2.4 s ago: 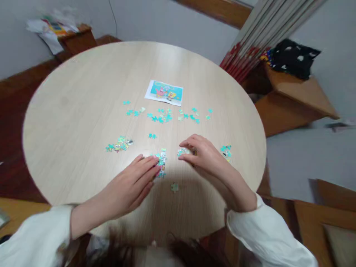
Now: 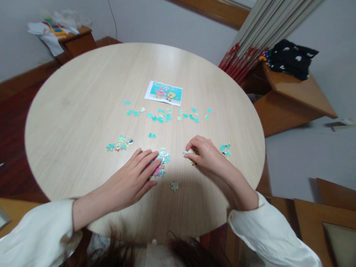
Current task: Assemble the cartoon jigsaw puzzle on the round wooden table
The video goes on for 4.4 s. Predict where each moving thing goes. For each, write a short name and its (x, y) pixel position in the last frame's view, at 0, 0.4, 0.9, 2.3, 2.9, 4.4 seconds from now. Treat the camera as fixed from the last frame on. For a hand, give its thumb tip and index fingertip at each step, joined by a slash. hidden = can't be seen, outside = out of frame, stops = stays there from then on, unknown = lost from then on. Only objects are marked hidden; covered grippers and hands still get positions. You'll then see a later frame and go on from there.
pale blue patterned puzzle piece: (186, 154) (175, 161) (168, 167) (172, 164) (165, 173) (165, 172)
left hand: (154, 180)/(163, 163) (150, 180)/(163, 166) (153, 181)/(167, 175) (143, 179)/(136, 191) (162, 170)/(163, 179) (149, 184)/(165, 174)
right hand: (185, 154)/(188, 154) (175, 162)/(170, 161) (165, 163)/(169, 163) (178, 166)/(167, 164) (165, 177)/(161, 166) (169, 175)/(166, 178)

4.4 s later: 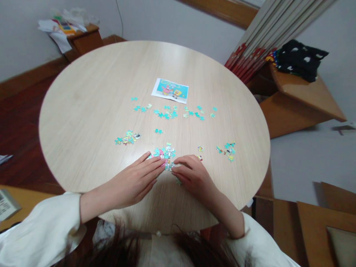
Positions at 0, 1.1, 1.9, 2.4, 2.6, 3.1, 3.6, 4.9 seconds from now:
pale blue patterned puzzle piece: (170, 167) (169, 167) (168, 174) stops
left hand: (154, 178)/(170, 169) (154, 177)/(168, 169) (154, 177)/(169, 169) (154, 177)/(169, 170) (154, 177)/(169, 170) (153, 177)/(168, 173) (148, 169)/(165, 169) (122, 137)/(121, 135)
right hand: (174, 170)/(171, 173) (175, 169)/(172, 171) (170, 176)/(168, 180) (171, 179)/(165, 178) (171, 179)/(164, 180) (182, 175)/(174, 172) (180, 183)/(177, 179) (180, 181)/(176, 177)

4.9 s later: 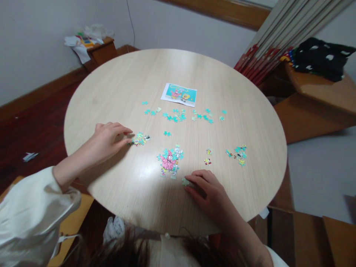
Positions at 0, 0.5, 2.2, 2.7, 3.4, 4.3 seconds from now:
left hand: (134, 138)/(132, 136) (132, 141)/(132, 142) (114, 132)/(100, 145) (119, 139)/(109, 149) (119, 139)/(109, 150) (130, 154)/(118, 166)
right hand: (188, 183)/(184, 179) (218, 165)/(211, 162) (234, 150)/(235, 147) (236, 150)/(235, 148) (240, 148)/(239, 149) (184, 181)/(188, 184)

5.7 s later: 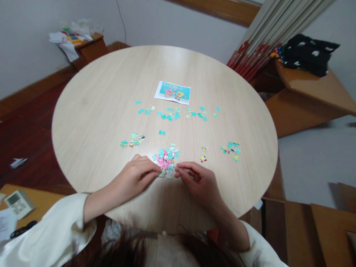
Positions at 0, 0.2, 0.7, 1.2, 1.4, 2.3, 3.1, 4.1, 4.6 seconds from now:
pale green puzzle piece: (177, 174) (167, 178) (203, 155) (201, 139) stops
left hand: (159, 172)/(161, 175) (162, 177)/(165, 182) (129, 137)/(130, 138) (135, 116)/(138, 117) (138, 114)/(139, 115) (133, 106)/(133, 109) (109, 96)/(112, 95) (111, 95)/(116, 94) (112, 95)/(116, 94)
right hand: (178, 170)/(174, 168) (169, 183)/(165, 173) (206, 153)/(200, 152) (201, 137)/(198, 136) (202, 137)/(198, 135) (250, 150)/(242, 142) (239, 150)/(229, 148) (205, 151)/(201, 148) (206, 151)/(200, 147)

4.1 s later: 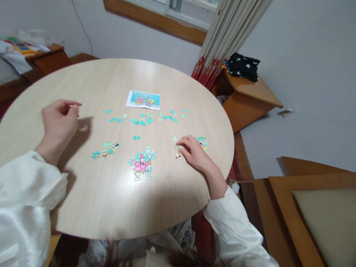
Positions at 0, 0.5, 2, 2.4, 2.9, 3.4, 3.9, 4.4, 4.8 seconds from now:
yellow-green puzzle piece: (177, 147) (178, 146) (141, 174) (141, 174) (141, 174) hidden hidden hidden hidden
left hand: (76, 107)/(82, 105) (77, 107)/(82, 106) (126, 188)/(146, 177) (126, 190)/(144, 178) (132, 186)/(145, 177) (133, 182)/(149, 171) (140, 195)/(151, 172) (135, 193)/(149, 179) (134, 192)/(148, 180)
right hand: (179, 149)/(176, 147) (180, 149)/(174, 146) (145, 173)/(142, 176) (145, 173)/(143, 176) (158, 164)/(155, 166) (180, 167)/(177, 169) (184, 161)/(178, 157) (180, 159)/(178, 159) (183, 152)/(188, 160)

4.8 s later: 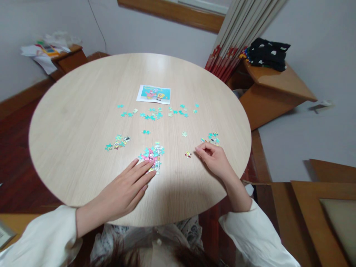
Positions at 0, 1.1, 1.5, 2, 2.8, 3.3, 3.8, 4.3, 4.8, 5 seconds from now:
black, white and teal puzzle piece: (127, 139) (127, 139) (127, 139) (127, 139) (132, 137) (133, 138) (147, 147) (161, 169) stops
left hand: (144, 184)/(157, 174) (143, 186)/(159, 174) (143, 185)/(157, 175) (142, 183)/(155, 174) (129, 139)/(129, 139) (134, 139)/(132, 137) (146, 148)/(144, 148) (155, 165)/(154, 168) (150, 186)/(162, 174) (151, 187)/(163, 174)
right hand: (193, 148)/(198, 156) (197, 148)/(201, 158) (197, 148)/(201, 158) (197, 148)/(201, 158) (197, 148)/(201, 158) (197, 147)/(201, 158) (192, 151)/(192, 157) (163, 167)/(160, 170) (164, 167)/(163, 172) (163, 167)/(164, 172)

